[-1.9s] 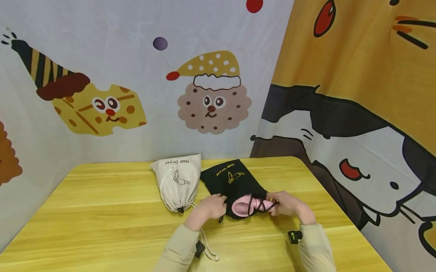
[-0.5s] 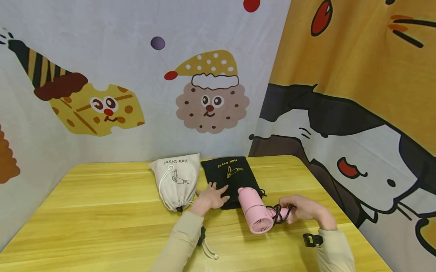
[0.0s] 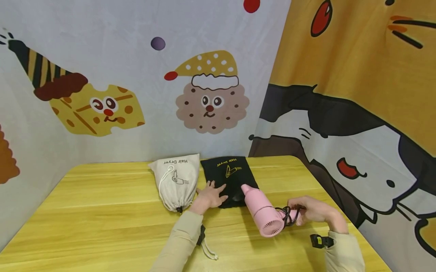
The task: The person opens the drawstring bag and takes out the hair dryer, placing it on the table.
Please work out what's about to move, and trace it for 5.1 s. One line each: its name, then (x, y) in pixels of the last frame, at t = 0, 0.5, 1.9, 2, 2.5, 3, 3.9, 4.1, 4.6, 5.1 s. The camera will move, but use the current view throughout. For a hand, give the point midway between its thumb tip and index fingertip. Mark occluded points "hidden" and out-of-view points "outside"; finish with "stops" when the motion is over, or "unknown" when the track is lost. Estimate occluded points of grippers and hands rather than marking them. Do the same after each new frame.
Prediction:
pink hair dryer: (268, 214) (272, 204) (282, 171) stops
black drawstring bag: (230, 178) (228, 179) (232, 185) (232, 185) (232, 185) (232, 185) (231, 185) (230, 185) (238, 184) (246, 184)
left hand: (227, 191) (226, 193) (227, 198) (228, 199) (229, 200) (229, 200) (190, 178) (184, 181) stops
right hand: (297, 222) (299, 216) (288, 186) (288, 185) (286, 185) (285, 187) (232, 195) (231, 197) (237, 195) (245, 195)

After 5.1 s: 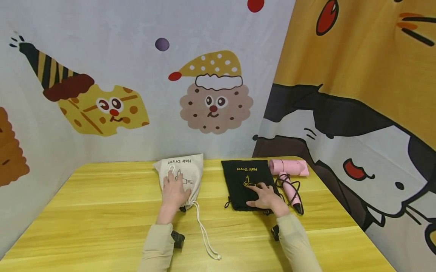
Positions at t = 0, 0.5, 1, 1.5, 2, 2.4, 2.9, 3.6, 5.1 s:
beige drawstring bag: (181, 181) (181, 180) (195, 179) (202, 180) (202, 179) (202, 179) (202, 176) stops
left hand: (186, 182) (187, 183) (199, 184) (201, 194) (196, 205) (195, 205) (197, 200) (196, 195) (193, 194)
right hand: (249, 196) (248, 196) (223, 191) (206, 201) (206, 204) (206, 204) (207, 199) (208, 194) (215, 192)

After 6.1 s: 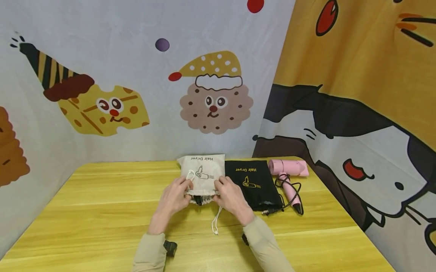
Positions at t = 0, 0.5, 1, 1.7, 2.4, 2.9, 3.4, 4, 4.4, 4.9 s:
left hand: (189, 195) (183, 194) (182, 194) (180, 194) (178, 194) (178, 194) (179, 195) (182, 194) (184, 193) (193, 192)
right hand: (219, 194) (223, 193) (224, 192) (228, 192) (231, 192) (231, 193) (231, 196) (224, 196) (211, 193) (213, 184)

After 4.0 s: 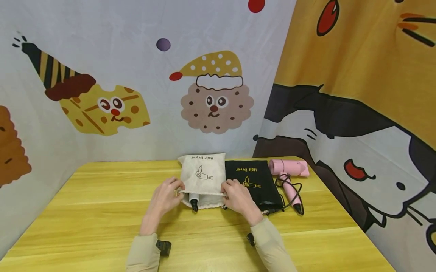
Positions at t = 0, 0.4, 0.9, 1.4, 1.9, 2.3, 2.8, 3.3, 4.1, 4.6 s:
beige drawstring bag: (203, 178) (203, 178) (202, 176) (203, 175) (202, 175) (201, 177) (199, 177) (199, 179) (196, 189) (196, 191)
left hand: (182, 194) (185, 193) (193, 191) (206, 193) (198, 192) (193, 193) (188, 192) (186, 194) (176, 197) (171, 198)
right hand: (225, 196) (212, 193) (214, 184) (214, 181) (210, 182) (205, 184) (201, 186) (205, 187) (229, 177) (230, 181)

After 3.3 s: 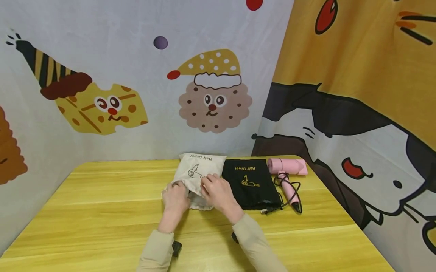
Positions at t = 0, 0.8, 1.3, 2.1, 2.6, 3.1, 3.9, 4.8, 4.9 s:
beige drawstring bag: (198, 178) (194, 188) (194, 190) stops
left hand: (184, 194) (174, 196) (169, 197) (168, 194) (169, 197) (168, 197) (162, 200) (160, 198) (159, 197)
right hand: (203, 186) (228, 176) (229, 180) (233, 182) (235, 182) (236, 182) (238, 182) (232, 182) (230, 182)

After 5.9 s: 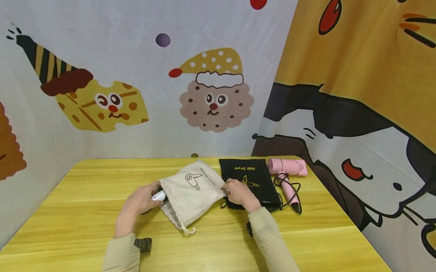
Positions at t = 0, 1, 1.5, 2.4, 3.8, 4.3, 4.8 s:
beige drawstring bag: (192, 191) (190, 193) (190, 193) (192, 199) stops
white hair dryer: (159, 196) (155, 202) (155, 202) (157, 201) (155, 202) (154, 205) (153, 205)
left hand: (162, 195) (156, 203) (157, 203) (159, 202) (158, 208) (152, 211) (151, 213)
right hand: (224, 192) (224, 192) (224, 192) (217, 186) (213, 193) stops

